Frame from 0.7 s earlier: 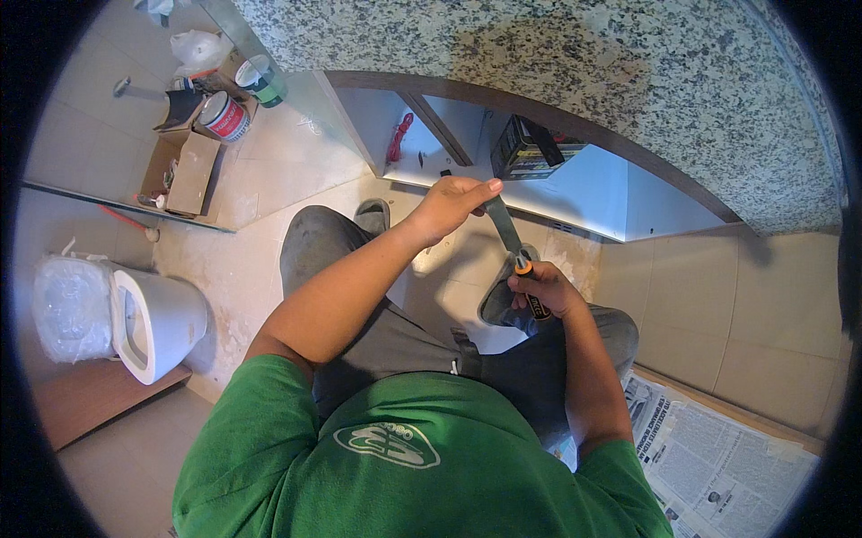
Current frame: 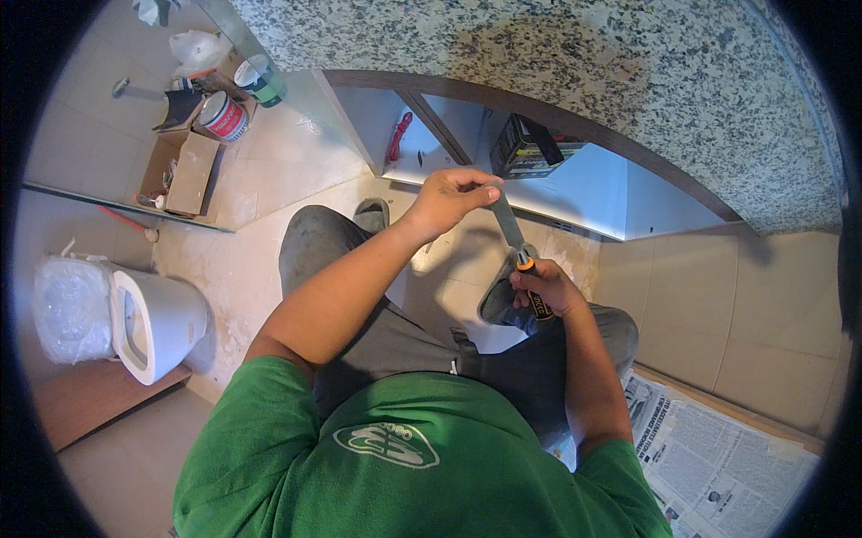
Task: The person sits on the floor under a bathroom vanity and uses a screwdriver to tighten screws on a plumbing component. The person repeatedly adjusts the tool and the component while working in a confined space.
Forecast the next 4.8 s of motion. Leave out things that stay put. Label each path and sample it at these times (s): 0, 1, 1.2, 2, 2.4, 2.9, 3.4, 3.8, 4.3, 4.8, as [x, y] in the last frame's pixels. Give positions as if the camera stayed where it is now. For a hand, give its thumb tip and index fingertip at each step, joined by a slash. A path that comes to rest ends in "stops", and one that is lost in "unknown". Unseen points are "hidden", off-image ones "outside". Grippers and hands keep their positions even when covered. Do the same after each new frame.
putty knife with black and orange handle: [520, 253] [523, 249] [529, 245] [538, 238] [540, 234] [530, 240] stops
left hand: [497, 193]/[499, 186] [492, 187]/[490, 183] [493, 183]/[489, 178] [479, 186]/[487, 188] [485, 191]/[488, 187] [473, 209]/[470, 208] [466, 215]/[461, 209] stops
right hand: [511, 276]/[516, 284] [512, 276]/[520, 282] [516, 270]/[522, 277] [522, 260]/[528, 265] [529, 258]/[537, 251] [538, 249]/[544, 250] stops

